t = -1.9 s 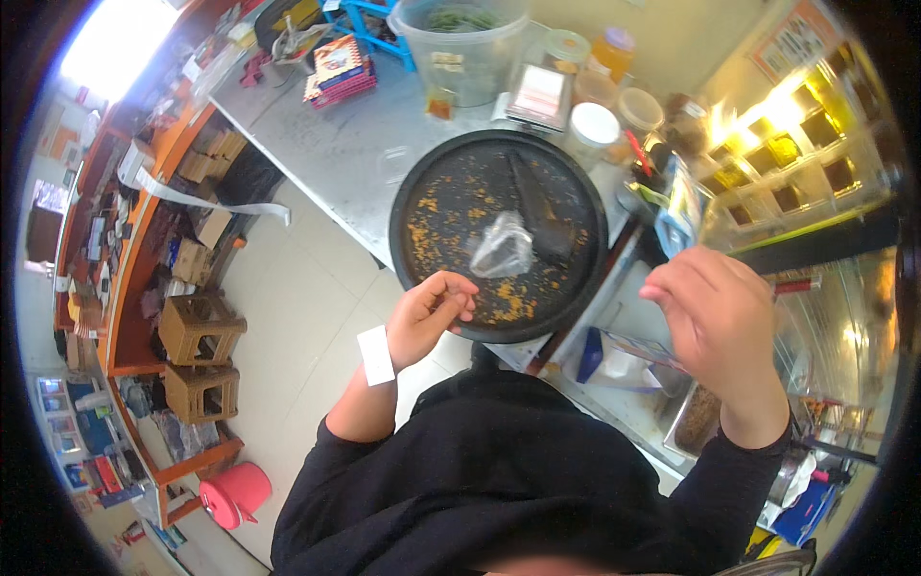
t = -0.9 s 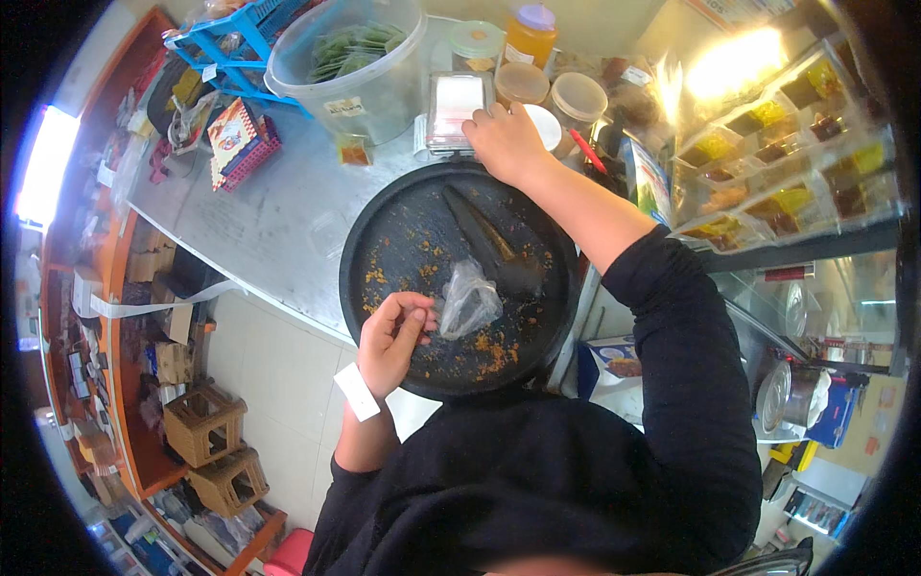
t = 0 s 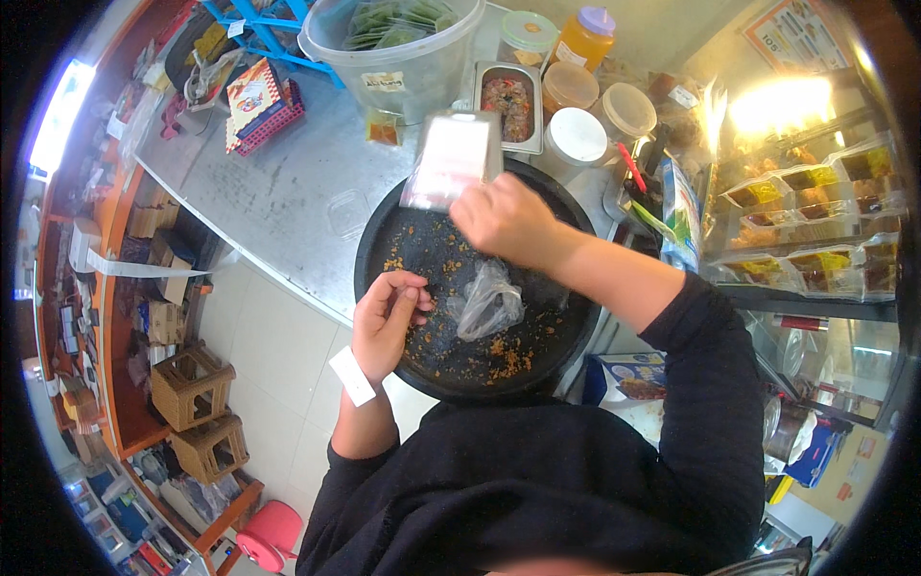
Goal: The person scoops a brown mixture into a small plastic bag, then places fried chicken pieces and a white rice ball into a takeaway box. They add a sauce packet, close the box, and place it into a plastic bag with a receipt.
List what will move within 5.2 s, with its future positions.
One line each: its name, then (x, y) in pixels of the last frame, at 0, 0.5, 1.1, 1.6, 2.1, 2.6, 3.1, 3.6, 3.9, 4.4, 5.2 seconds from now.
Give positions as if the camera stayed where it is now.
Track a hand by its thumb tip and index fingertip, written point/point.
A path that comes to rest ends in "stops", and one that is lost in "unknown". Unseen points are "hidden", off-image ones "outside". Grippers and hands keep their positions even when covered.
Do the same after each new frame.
small steel lid with stack of zip bags: (452, 161) (420, 227) (423, 237) (496, 130) (508, 109) stops
black ladle: hidden hidden hidden hidden hidden hidden hidden hidden hidden (657, 171) (680, 307)
blue and white plastic pouch: (681, 213) (681, 213) (681, 213) (681, 213) (681, 213) (681, 213) (681, 213) (681, 213) (693, 197) (697, 177) (698, 229)
left hand: (412, 288)/(421, 282) (402, 294)/(410, 286) (412, 257)/(402, 251) (370, 227)/(380, 215) (361, 242)/(368, 226) (435, 280)/(439, 263) (400, 336)/(405, 314) (395, 353)/(402, 332) (403, 356)/(410, 334) (421, 366)/(428, 344) (482, 382)/(488, 360)
right hand: (471, 214)/(477, 217) (454, 195)/(470, 194) (450, 236)/(466, 214) (524, 128)/(545, 106) (550, 91)/(561, 83) (649, 192)/(643, 187) (675, 175)/(674, 175) (642, 275)/(641, 270) (661, 249)/(663, 233) (667, 221)/(679, 221) (655, 397)/(677, 390)

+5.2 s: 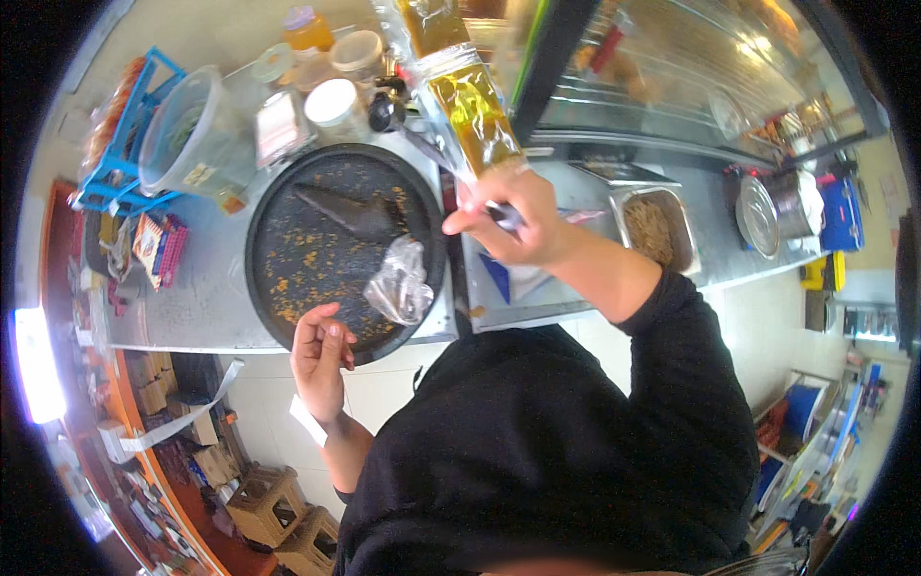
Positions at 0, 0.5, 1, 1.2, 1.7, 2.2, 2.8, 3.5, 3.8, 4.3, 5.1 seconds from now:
black ladle: (424, 144) (711, 241) (675, 246) (665, 241) (659, 243) (670, 259) (666, 267) (661, 264) (660, 258) (656, 249) (665, 232)
small clear plastic cup: hidden hidden hidden hidden hidden hidden (656, 205) (696, 218) stops
blue and white plastic pouch: (462, 81) (476, 107) stops
left hand: (335, 323)/(337, 305) (583, 305)/(574, 308) (613, 289)/(608, 301) (611, 289)/(608, 300) (616, 288)/(610, 298) (570, 255)/(567, 250) (662, 226)/(663, 220) (622, 256)/(608, 254) (608, 294)/(600, 299) (622, 284)/(612, 291) (601, 283)/(590, 287)
right hand: (445, 234)/(465, 211) (743, 244)/(745, 238) (690, 245)/(688, 243) (682, 230)/(676, 233) (688, 221)/(682, 224) (694, 253)/(690, 251) (686, 272)/(683, 267) (686, 265)/(679, 263) (685, 250)/(677, 250) (692, 236)/(683, 236) (706, 223)/(697, 223)

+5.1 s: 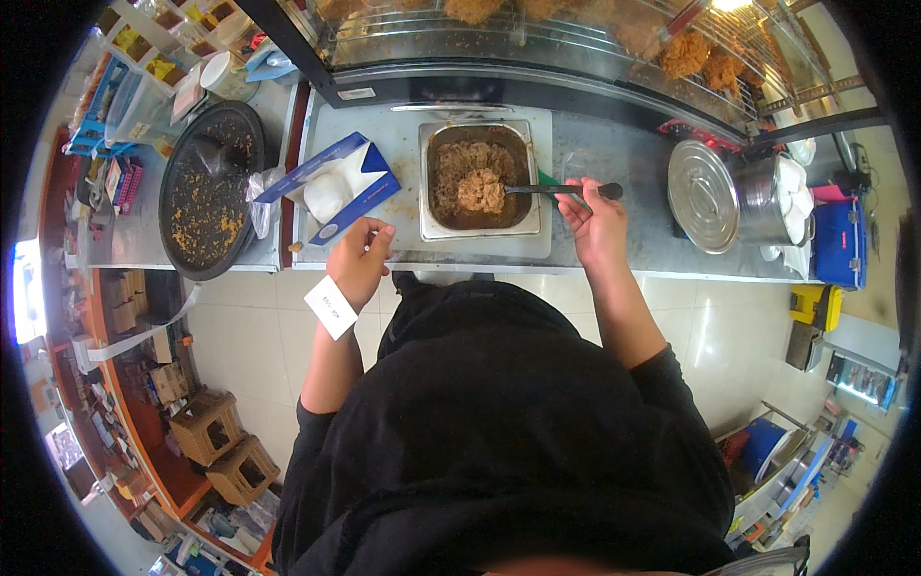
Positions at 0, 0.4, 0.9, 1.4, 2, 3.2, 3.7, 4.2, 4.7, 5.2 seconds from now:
black ladle: (537, 189) (560, 175) (634, 172) (608, 197) (498, 204) (653, 185) (612, 192) (515, 193) (568, 182) (618, 192)
left hand: (391, 230)/(387, 235) (390, 224)/(388, 228) (388, 224)/(385, 225) (391, 224)/(389, 224) (421, 243)/(409, 243) (397, 236)/(390, 239) (400, 234)/(392, 237) (392, 234)/(385, 237) (385, 219)/(379, 222) (384, 209)/(378, 213)
right hand: (591, 181)/(582, 181) (620, 173)/(610, 171) (680, 180)/(674, 175) (629, 207)/(630, 204) (513, 209)/(510, 207) (691, 192)/(686, 186) (632, 208)/(630, 203) (535, 188)/(535, 184) (632, 183)/(626, 180) (637, 214)/(635, 211)

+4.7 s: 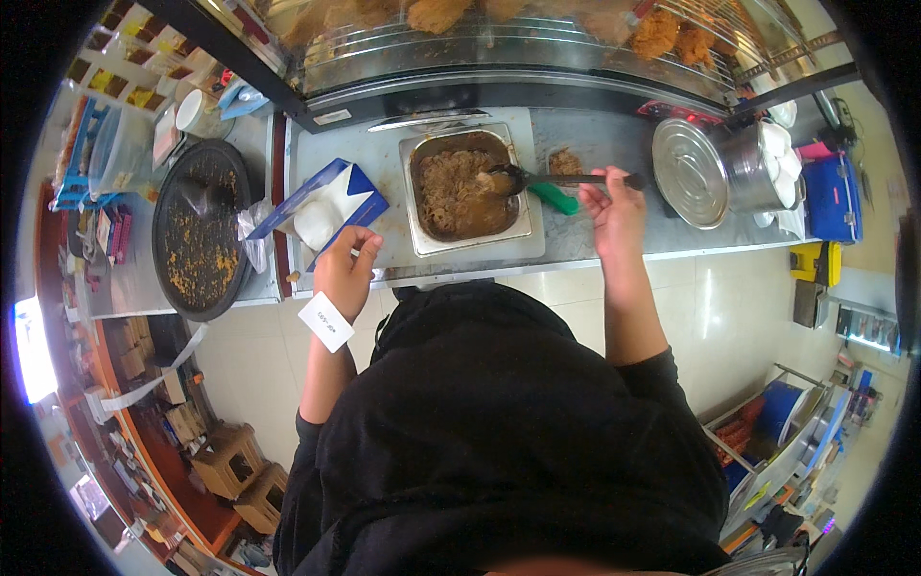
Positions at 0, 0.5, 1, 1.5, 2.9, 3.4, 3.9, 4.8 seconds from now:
black ladle: (554, 179) (605, 182) (602, 156) (191, 147) hidden hidden hidden hidden
square steel pan lid: (429, 120) (429, 120) (429, 120) hidden (459, 166) (454, 174) (452, 189) (463, 185)
left hand: (377, 240)/(371, 244) (375, 231)/(370, 235) (285, 251)/(287, 251) (201, 301)/(205, 301) (375, 246)/(376, 232) (417, 234)/(406, 219) (399, 230)/(391, 225) (448, 218)/(447, 204)
right hand: (617, 172)/(611, 168) (626, 202)/(623, 199) (653, 181)/(646, 174) (197, 152)/(187, 148) (513, 217)/(497, 200) (499, 207)/(514, 191) (489, 217)/(499, 193) (545, 173)/(581, 143)

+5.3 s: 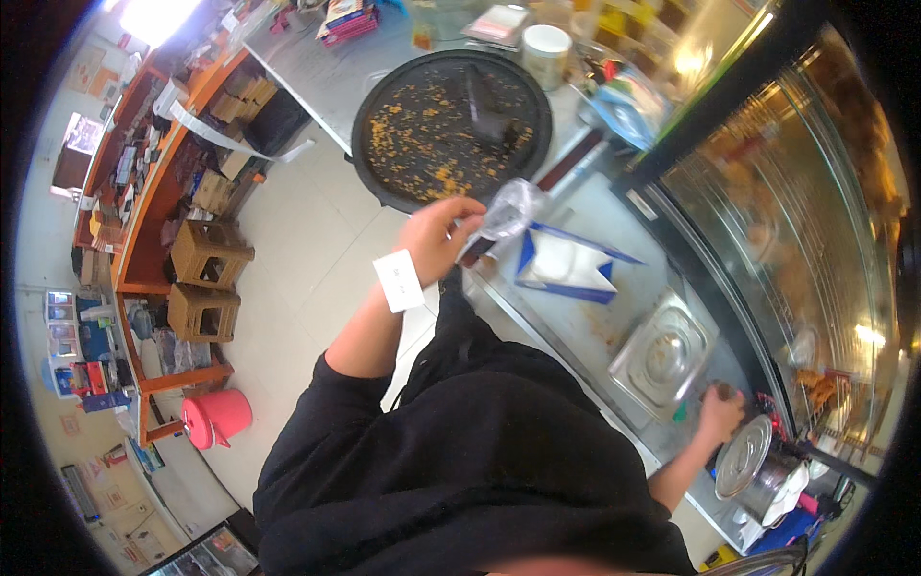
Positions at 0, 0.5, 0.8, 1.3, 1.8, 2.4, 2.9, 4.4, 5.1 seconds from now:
small clear plastic cup: (722, 393) (561, 152) (432, 158) (399, 128) (432, 165) (437, 178) (558, 289) hidden hidden
small clear plastic cup lid: hidden (380, 89) (378, 86) (364, 99) (407, 136) (424, 152) (565, 268) hidden hidden
blue takeaway box: (571, 264) (571, 264) (571, 264) (571, 264) (571, 264) (571, 264) (645, 267) (586, 203) (576, 193)
left hand: (474, 218)/(474, 210) (384, 106)/(386, 72) (386, 98)/(387, 67) (362, 98)/(399, 105) (416, 156)/(422, 152) (416, 124)/(418, 125) (517, 315)/(532, 313) (559, 263)/(566, 252) (562, 249)/(556, 237)
right hand: (714, 386)/(740, 391) (545, 170)/(570, 107) (419, 173)/(439, 124) (384, 143)/(400, 80) (417, 179)/(443, 132) (427, 194)/(441, 139) (553, 309)/(567, 254) (575, 240)/(603, 212) (576, 223)/(580, 214)

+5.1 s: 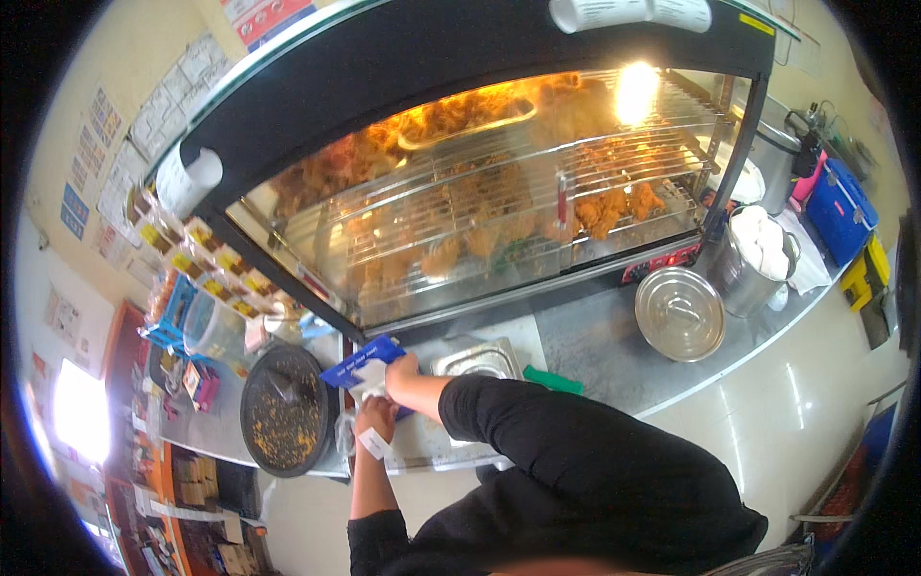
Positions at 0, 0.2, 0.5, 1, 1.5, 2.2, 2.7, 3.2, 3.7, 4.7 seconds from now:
square steel pan of brown mixture: (478, 379) (478, 379) (478, 379) (475, 395) (539, 356) (664, 179) (611, 159) (629, 131) hidden hidden
square steel pan lid: (478, 369) (478, 369) (478, 369) (478, 390) (542, 340) (660, 171) (605, 150) hidden hidden hidden
left hand: (396, 409)/(390, 406) (399, 412)/(394, 404) (441, 435)/(447, 434) (444, 444)/(445, 441) (491, 419)/(489, 408) (623, 213)/(622, 215) (576, 183)/(573, 175) (551, 312)/(552, 307) (436, 442)/(454, 450) (559, 566)/(543, 574)
right hand: (396, 385)/(396, 376) (400, 393)/(402, 382) (530, 406)/(543, 405) (512, 415)/(508, 415) (581, 387)/(567, 376) (717, 201)/(701, 191) (656, 146)/(636, 148) (709, 64)/(700, 63) (732, 38)/(723, 58) (543, 466)/(527, 452)

